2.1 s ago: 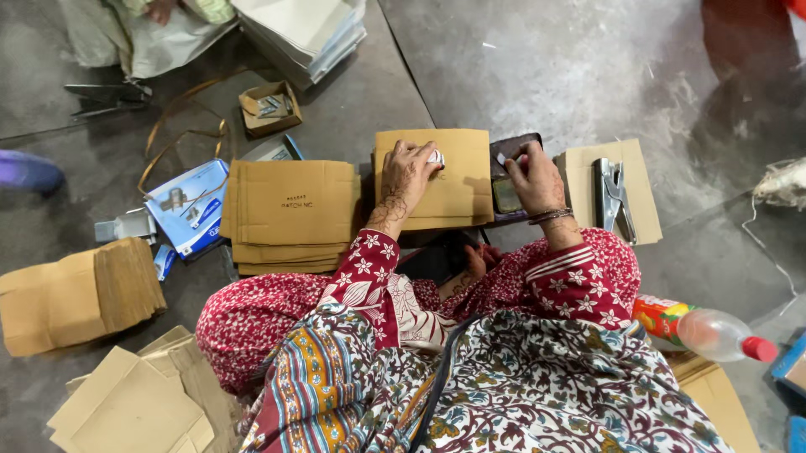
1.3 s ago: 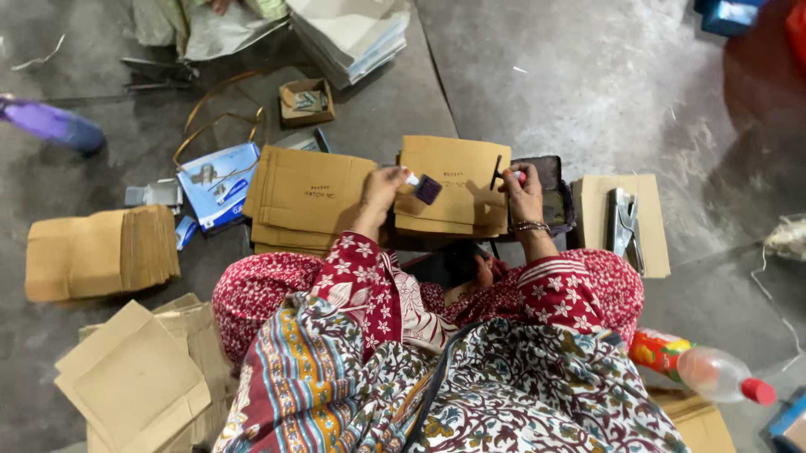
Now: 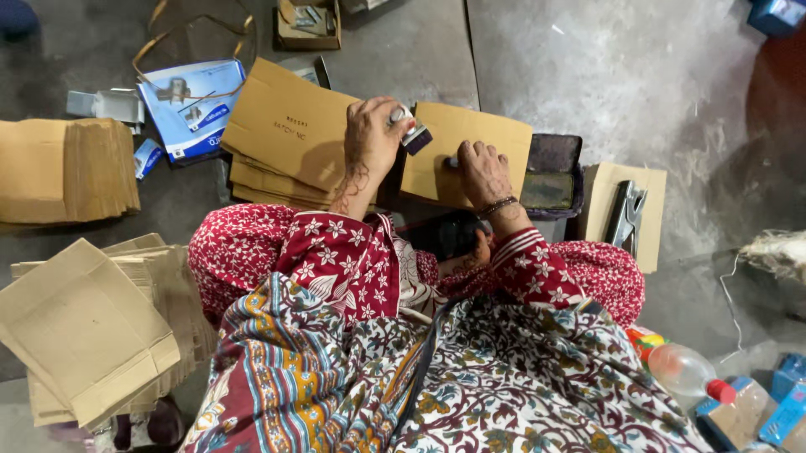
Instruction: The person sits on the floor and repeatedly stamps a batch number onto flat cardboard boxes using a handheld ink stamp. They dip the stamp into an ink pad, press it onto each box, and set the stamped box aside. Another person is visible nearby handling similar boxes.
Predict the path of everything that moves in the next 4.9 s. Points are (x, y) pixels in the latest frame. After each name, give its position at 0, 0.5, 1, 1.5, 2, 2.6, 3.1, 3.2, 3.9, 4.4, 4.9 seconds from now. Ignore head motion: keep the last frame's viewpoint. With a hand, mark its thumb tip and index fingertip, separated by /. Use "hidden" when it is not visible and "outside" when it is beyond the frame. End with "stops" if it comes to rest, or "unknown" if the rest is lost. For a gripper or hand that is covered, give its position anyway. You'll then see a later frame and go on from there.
square ink stamp with white handle: (411, 131) (458, 118) (452, 123) (412, 148) (414, 148) (418, 153) (416, 151) (420, 150) (370, 121) (424, 144) (438, 141)
narrow black stamp with red and white handle: (453, 162) (513, 128) (526, 149) (513, 146) (517, 147) (518, 148) (515, 147) (523, 146) (539, 139) (519, 173) (514, 169)
flat brown cardboard box: (467, 156) (467, 156) (467, 156) (467, 156) (467, 156) (459, 144) (455, 140) (457, 137) (299, 118) stops
left hand: (409, 121)/(397, 107) (464, 126)/(463, 102) (456, 120)/(454, 103) (398, 128)/(399, 126) (404, 128)/(403, 125) (411, 132)/(410, 131) (412, 136)/(402, 130) (415, 134)/(405, 128) (362, 112)/(350, 99) (421, 137)/(412, 117) (438, 141)/(429, 117)
right hand: (462, 165)/(464, 154) (513, 133)/(526, 130) (525, 142)/(533, 141) (515, 138)/(517, 138) (522, 142)/(525, 143) (523, 144)/(524, 144) (523, 143)/(523, 144) (531, 145)/(531, 145) (538, 138)/(546, 135) (529, 172)/(526, 160) (526, 169)/(525, 160)

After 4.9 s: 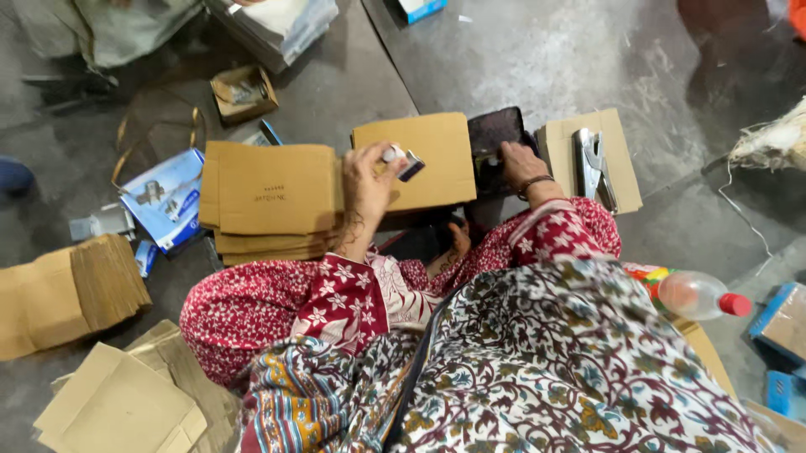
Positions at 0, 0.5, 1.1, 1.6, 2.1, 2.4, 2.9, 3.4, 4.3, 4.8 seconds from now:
square ink stamp with white handle: (403, 162) (508, 163) (505, 136) (352, 143) (366, 154) (387, 135) (421, 145) (385, 171) (319, 175) (362, 155)
narrow black stamp with red and white handle: (494, 160) (569, 136) (570, 129) (429, 157) (421, 169) (432, 143) (489, 146) (476, 140) (425, 130) (421, 162)
flat brown cardboard box: (416, 161) (416, 161) (416, 161) (416, 161) (416, 161) (416, 161) (416, 161) (416, 161) (340, 151) (267, 182)
left hand: (403, 162)/(388, 144) (505, 168)/(510, 156) (502, 140)/(503, 125) (354, 145)/(338, 128) (369, 159)/(354, 145) (393, 138)/(382, 121) (424, 148)/(420, 132) (366, 154)/(369, 154) (297, 162)/(280, 159) (361, 148)/(346, 140)
right hand: (505, 157)/(501, 149) (566, 136)/(574, 130) (574, 120)/(577, 120) (437, 154)/(443, 146) (432, 170)/(429, 158) (441, 140)/(445, 135) (487, 147)/(500, 140) (475, 134)/(477, 132) (429, 130)/(431, 129) (430, 160)/(430, 149)

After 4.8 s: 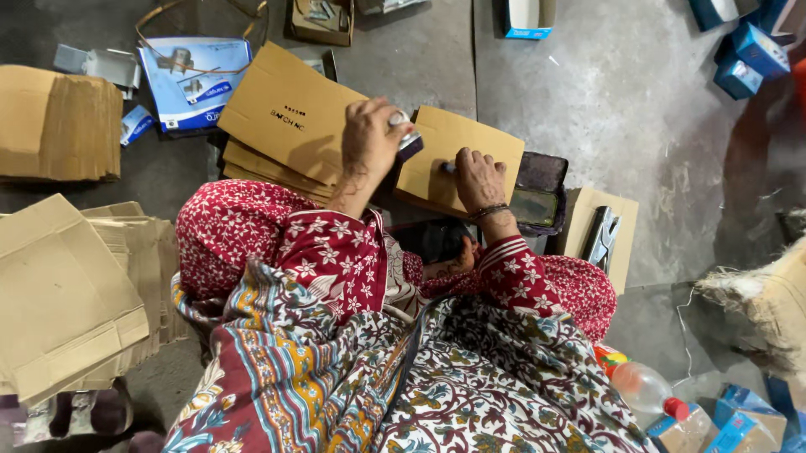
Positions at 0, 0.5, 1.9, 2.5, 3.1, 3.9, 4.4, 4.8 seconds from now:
square ink stamp with white handle: (405, 135) (454, 132) (416, 164) (414, 162) (356, 122) (454, 129) (462, 154) (417, 143)
narrow black stamp with red and white handle: (450, 167) (490, 154) (512, 171) (524, 170) (458, 160) (501, 151) (520, 176) (510, 167)
flat brown cardboard box: (461, 161) (461, 161) (461, 161) (465, 156) (276, 119) stops
left hand: (408, 127)/(397, 113) (459, 136)/(459, 118) (412, 141)/(407, 140) (411, 139)/(403, 137) (353, 107)/(341, 95) (462, 136)/(461, 117) (464, 159)/(472, 140) (409, 117)/(413, 115)
right hand: (459, 169)/(463, 160) (495, 155)/(503, 152) (513, 163)/(517, 163) (530, 166)/(531, 168) (464, 165)/(472, 156) (498, 154)/(513, 152) (517, 173)/(529, 173) (508, 162)/(511, 161)

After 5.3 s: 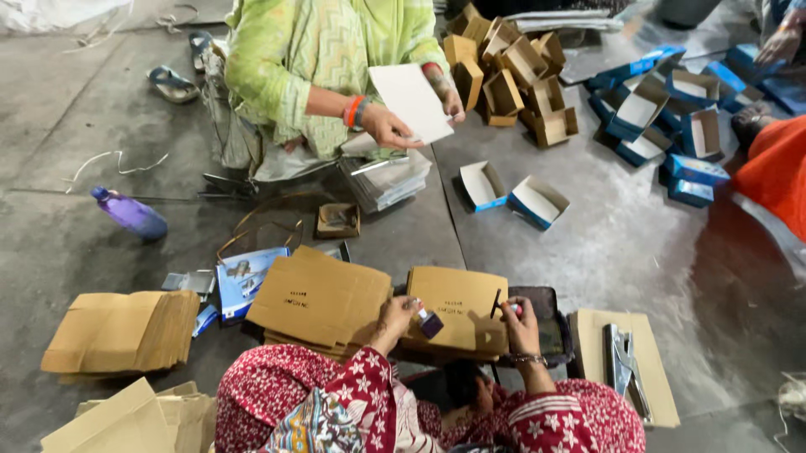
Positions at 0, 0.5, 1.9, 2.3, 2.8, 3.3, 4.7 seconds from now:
square ink stamp with white handle: (427, 321) (431, 326) (416, 298) (431, 287) (466, 309) (424, 294) (326, 289)
narrow black stamp with red and white handle: (505, 306) (533, 307) (457, 326) (472, 300) (529, 320) (516, 310) (423, 278)
flat brown cardboard box: (456, 310) (458, 306) (328, 299) (328, 299) (328, 299) (328, 299) hidden
flat brown cardboard box: hidden hidden (456, 311) (456, 311) (456, 311) (456, 311) (338, 286)
left hand: (425, 300)/(419, 298) (430, 309)/(423, 308) (422, 294)/(413, 283) (437, 286)/(429, 273) (467, 315)/(467, 294) (412, 275)/(413, 274) (321, 269)/(307, 267)
right hand: (502, 298)/(505, 297) (541, 303)/(539, 300) (468, 332)/(465, 316) (482, 302)/(486, 298) (526, 322)/(538, 318) (514, 302)/(518, 300) (423, 280)/(427, 276)

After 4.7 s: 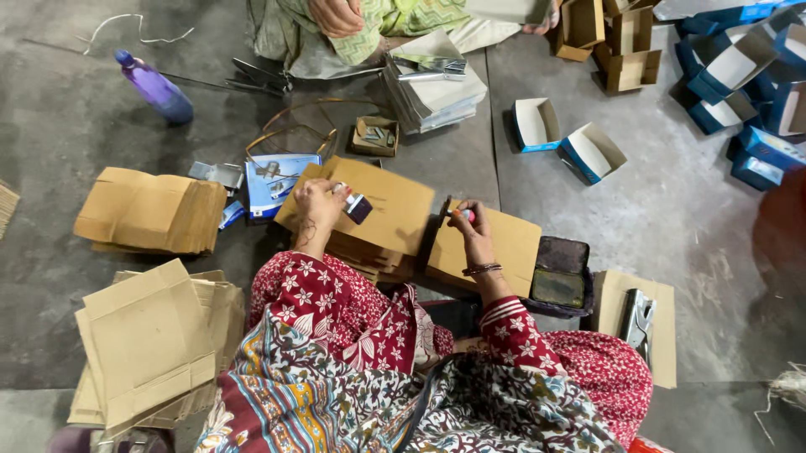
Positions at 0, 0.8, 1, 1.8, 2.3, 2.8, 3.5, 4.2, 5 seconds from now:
square ink stamp with white handle: (354, 205) (446, 231) (454, 224) (494, 250) (459, 234) (454, 254) (452, 253) (398, 227) (436, 223)
narrow black stamp with red and white handle: (456, 211) (477, 265) (476, 262) (553, 263) (538, 255) (539, 262) (542, 262) (497, 229) (478, 262)
flat brown cardboard box: (489, 247) (489, 247) (489, 247) (489, 247) (489, 247) (486, 249) (486, 250) (432, 219) (352, 206)
left hand: (351, 184)/(337, 179) (451, 228)/(443, 218) (460, 222)/(454, 212) (491, 254)/(501, 240) (451, 214)/(450, 214) (448, 234)/(448, 237) (445, 233)/(444, 233) (390, 207)/(387, 205) (442, 220)/(436, 211)
right hand: (456, 213)/(460, 209) (487, 273)/(489, 259) (485, 266)/(486, 256) (550, 262)/(561, 259) (539, 245)/(541, 245) (541, 257)/(544, 256) (545, 258)/(549, 257) (499, 229)/(501, 229) (486, 264)/(488, 253)

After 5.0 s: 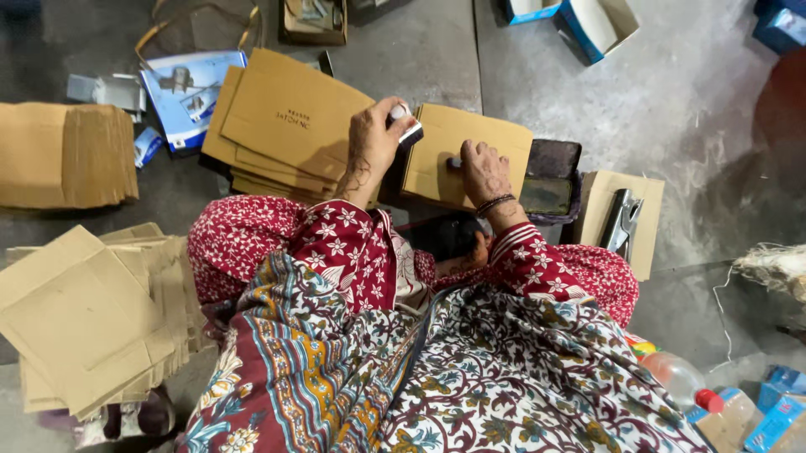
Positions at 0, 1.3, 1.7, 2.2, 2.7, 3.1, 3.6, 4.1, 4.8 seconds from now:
square ink stamp with white handle: (405, 123) (430, 147) (432, 159) (438, 154) (302, 116) (405, 128) (441, 116) (474, 148) (427, 157)
narrow black stamp with red and white handle: (456, 162) (526, 154) (522, 156) (537, 155) (436, 121) (455, 157) (472, 142) (539, 164) (523, 156)
flat brown cardboard box: (467, 157) (467, 157) (466, 153) (473, 153) (314, 117) (282, 122) stops
left hand: (411, 119)/(403, 108) (416, 125)/(417, 123) (429, 140)/(420, 137) (429, 133)/(426, 130) (283, 98)/(278, 94) (406, 119)/(396, 107) (447, 115)/(441, 99) (474, 151)/(484, 135) (422, 132)/(417, 132)
right hand: (465, 164)/(466, 152) (527, 143)/(531, 142) (522, 149)/(526, 147) (541, 146)/(544, 147) (432, 118)/(439, 114) (462, 156)/(466, 149) (476, 140)/(484, 134) (536, 160)/(548, 159) (522, 144)/(526, 143)

